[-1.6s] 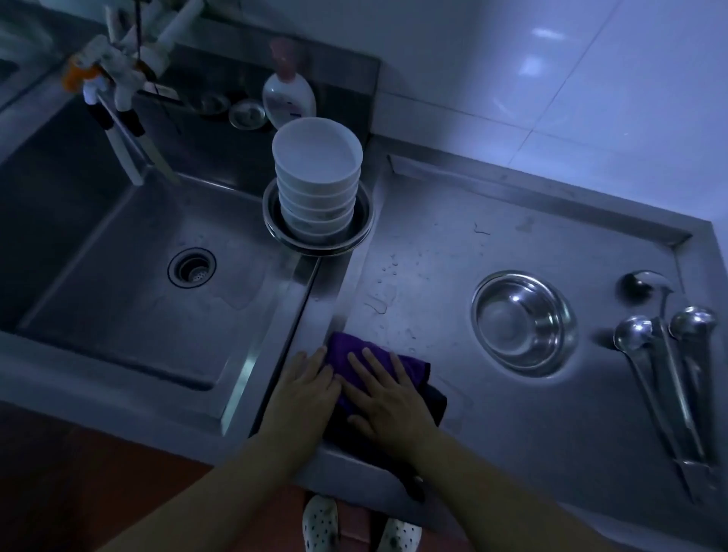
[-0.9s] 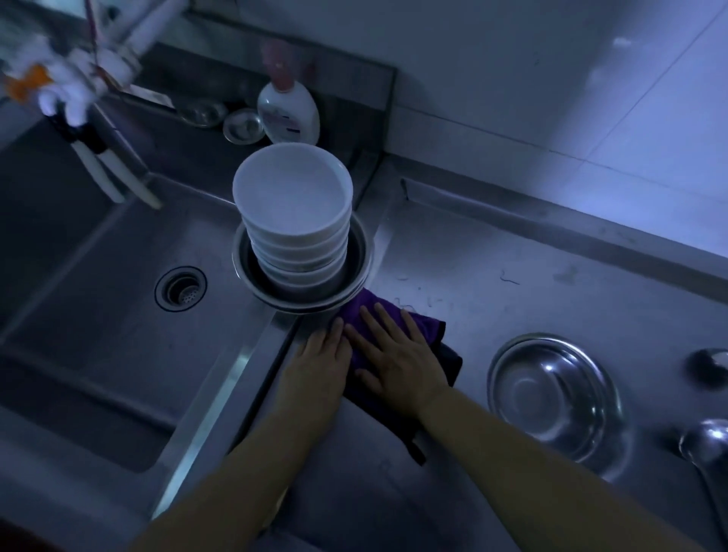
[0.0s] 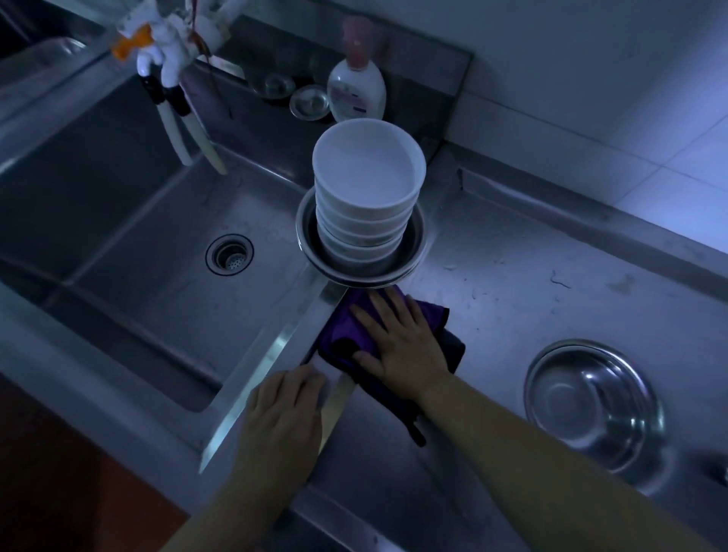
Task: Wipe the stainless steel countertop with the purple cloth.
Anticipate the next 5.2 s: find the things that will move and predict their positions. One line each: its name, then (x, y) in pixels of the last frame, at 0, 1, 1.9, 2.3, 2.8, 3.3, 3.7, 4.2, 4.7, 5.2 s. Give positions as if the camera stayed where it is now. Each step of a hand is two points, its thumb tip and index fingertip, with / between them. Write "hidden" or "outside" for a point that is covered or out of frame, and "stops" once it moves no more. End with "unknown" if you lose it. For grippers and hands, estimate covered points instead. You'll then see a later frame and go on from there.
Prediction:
purple cloth: (387, 339) (462, 255) (559, 272) (622, 317) (478, 319) (428, 434) (471, 393) (387, 451) (563, 516) outside
left hand: (311, 406)/(317, 382) (425, 346)/(433, 284) (438, 335)/(443, 286) (441, 354)/(443, 293) (402, 383)/(408, 339) (374, 430)/(378, 402) (339, 496)/(350, 467) (317, 542)/(332, 506) outside/(423, 538) outside
right hand: (354, 350)/(356, 306) (428, 251)/(439, 213) (551, 261)/(561, 232) (612, 295)/(639, 272) (464, 322)/(474, 282) (407, 485)/(401, 425) (450, 432)/(461, 375) (354, 514)/(354, 454) outside/(570, 506) outside

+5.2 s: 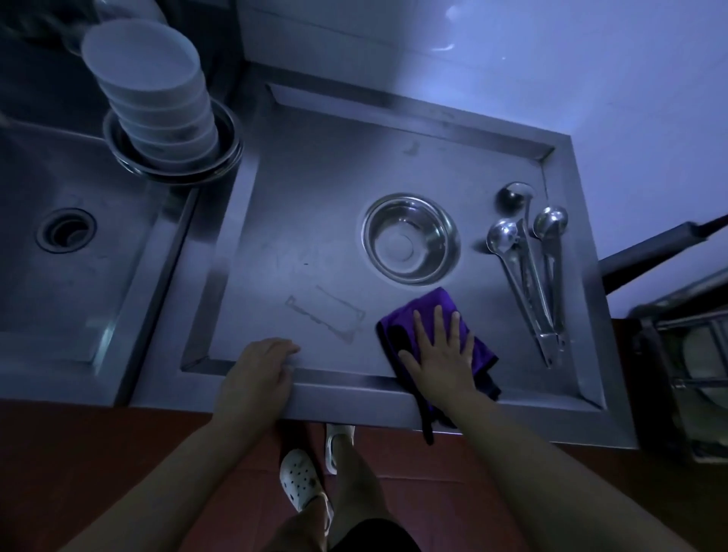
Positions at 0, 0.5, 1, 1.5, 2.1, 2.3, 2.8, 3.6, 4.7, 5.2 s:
purple cloth: (437, 345) (370, 349) (361, 308) stops
stack of white bowls in steel basins: (162, 105) (162, 105) (162, 105) (170, 115) (227, 107) (269, 107) (305, 113) stops
bunch of steel ladles: (529, 259) (529, 259) (529, 259) (529, 259) (529, 259) (529, 259) (529, 259) (529, 259) (529, 259) (492, 247)
steel tongs: (554, 282) (554, 282) (554, 282) (554, 282) (554, 282) (554, 282) (554, 282) (554, 282) (554, 282) (555, 263)
left hand: (281, 372)/(292, 351) (234, 333)/(242, 305) (133, 165)/(119, 153) (111, 130)/(123, 145) (163, 109)/(173, 115) (207, 99)/(210, 95) (253, 96)/(253, 87) (286, 153)/(278, 137) (526, 273)/(508, 276) (525, 240)/(510, 249)
right hand: (401, 348)/(419, 310) (330, 318)/(344, 296) (252, 146)/(254, 135) (224, 113)/(226, 119) (271, 107)/(271, 116) (307, 109)/(307, 117) (337, 116)/(335, 123) (380, 171)/(387, 160) (536, 271)/(563, 261) (553, 256)/(566, 251)

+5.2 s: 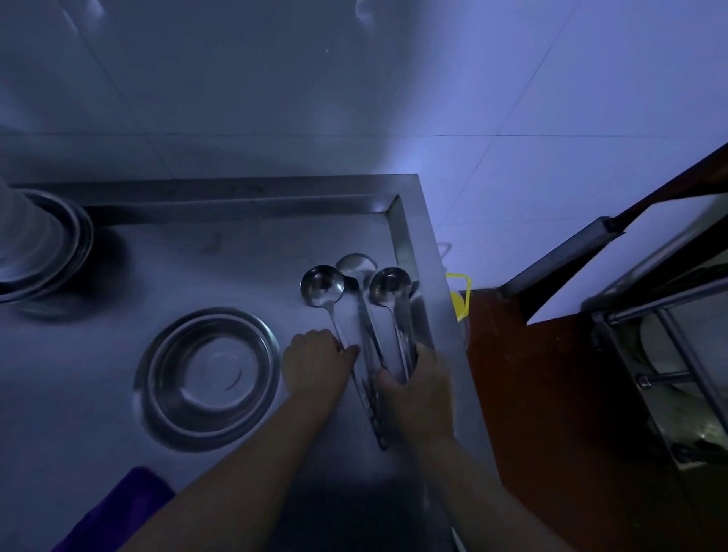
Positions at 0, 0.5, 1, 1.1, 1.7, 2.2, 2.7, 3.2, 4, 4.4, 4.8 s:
purple cloth: (116, 512) (116, 512) (116, 512) (116, 512) (116, 512) (116, 512) (116, 512) (116, 512) (116, 512) outside (132, 470)
bunch of steel ladles: (358, 324) (358, 322) (379, 326) (380, 325) (373, 323) (332, 329) (313, 335) (54, 429) outside outside outside
steel tongs: (409, 353) (433, 355) (459, 360) (465, 362) (459, 368) (423, 365) (396, 360) (165, 412) (6, 457) outside outside
left hand: (354, 343)/(333, 363) (364, 324)/(363, 331) (386, 353)/(388, 337) (389, 350)/(388, 331) (369, 348)/(369, 344) (344, 348)/(331, 350) (305, 359)/(303, 356) (9, 483)/(15, 486) outside outside outside
right hand: (381, 368)/(406, 349) (415, 388)/(445, 366) (436, 388)/(465, 371) (442, 390)/(469, 374) (436, 398)/(462, 382) (405, 397)/(434, 372) (380, 400)/(411, 369) (133, 467)/(158, 439) outside/(23, 446) outside (16, 512)/(47, 441)

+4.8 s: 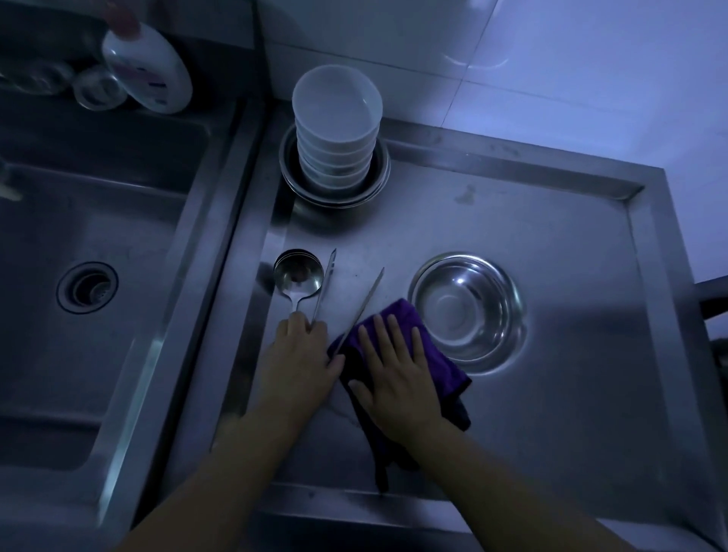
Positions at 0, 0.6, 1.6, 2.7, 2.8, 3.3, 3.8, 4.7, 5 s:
purple cloth: (405, 373) (390, 407) (435, 494) (545, 411) (549, 378) (503, 241) (416, 195) (591, 250) (603, 381)
bunch of steel ladles: (293, 310) (283, 308) (278, 314) stops
left hand: (340, 362)/(317, 345) (339, 348)/(317, 332) (315, 422)/(311, 388) (498, 408)/(492, 341) (494, 404)/(492, 333) (491, 408)/(508, 322) (517, 402)/(483, 338) (550, 317)/(541, 251) (559, 315)/(545, 256)
right hand: (352, 378)/(364, 330) (343, 422)/(363, 368) (390, 516)/(408, 460) (527, 432)/(526, 375) (535, 396)/(530, 344) (489, 242)/(488, 207) (407, 203)/(394, 172) (579, 241)/(594, 206) (586, 388)/(587, 337)

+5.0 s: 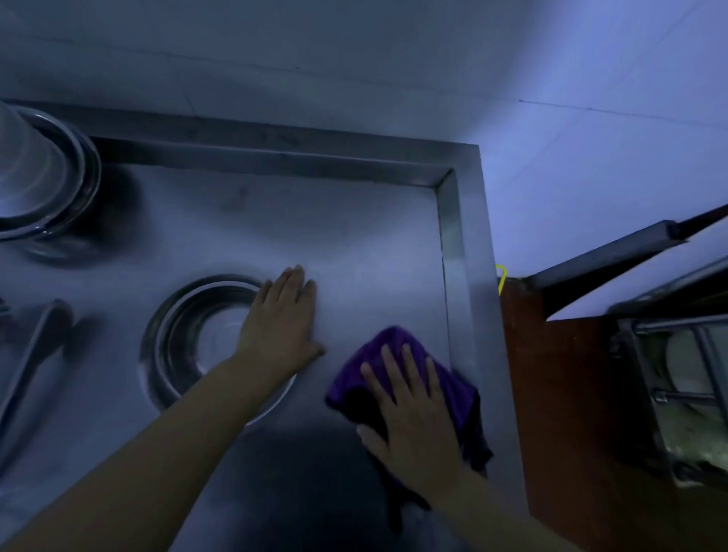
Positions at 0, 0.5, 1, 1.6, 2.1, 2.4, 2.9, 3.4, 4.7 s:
purple cloth: (407, 404) (389, 243) (326, 292) (265, 528) (404, 520) (417, 411) (433, 520) outside (236, 351)
left hand: (328, 342)/(311, 271) (275, 395)/(268, 343) (259, 430)/(252, 384) outside/(160, 507) outside/(223, 496) (230, 534)/(224, 470) (180, 551)/(178, 487) outside/(81, 534) (171, 419)/(176, 382)
right hand: (360, 427)/(364, 364) (347, 253)/(354, 207) (286, 319)/(271, 272) outside/(209, 487) (355, 540)/(358, 468) (372, 420)/(385, 362) (391, 516)/(396, 463) outside (195, 366)/(200, 355)

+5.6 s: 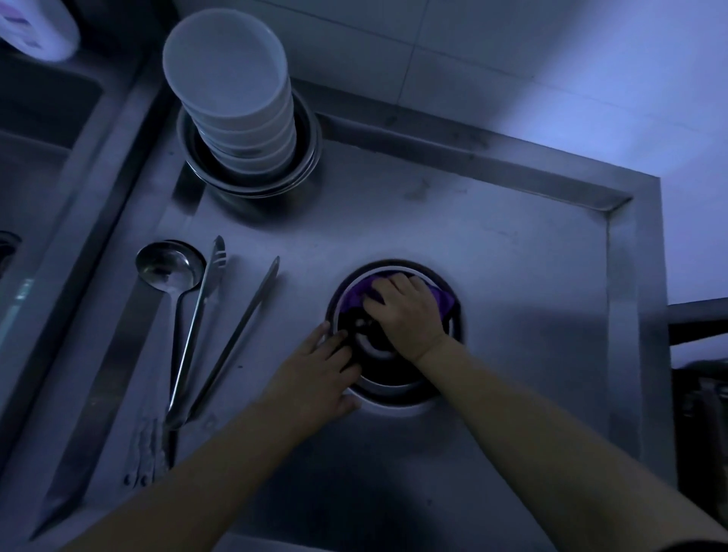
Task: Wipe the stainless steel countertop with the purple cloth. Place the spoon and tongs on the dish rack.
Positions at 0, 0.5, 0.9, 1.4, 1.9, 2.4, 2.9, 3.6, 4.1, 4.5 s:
purple cloth: (398, 319) (397, 368) (382, 345) (449, 316) (414, 390) (393, 412) outside outside outside outside
left hand: (348, 405)/(344, 374) (345, 408)/(346, 375) (325, 402)/(337, 373) (338, 391)/(352, 365) (332, 422)/(338, 382) (335, 421)/(344, 359) outside outside outside outside
right hand: (372, 299)/(378, 303) (398, 344)/(387, 332) (367, 344)/(352, 327) (416, 313)/(412, 312) (400, 374)/(389, 361) (396, 404)/(389, 394) outside outside outside outside

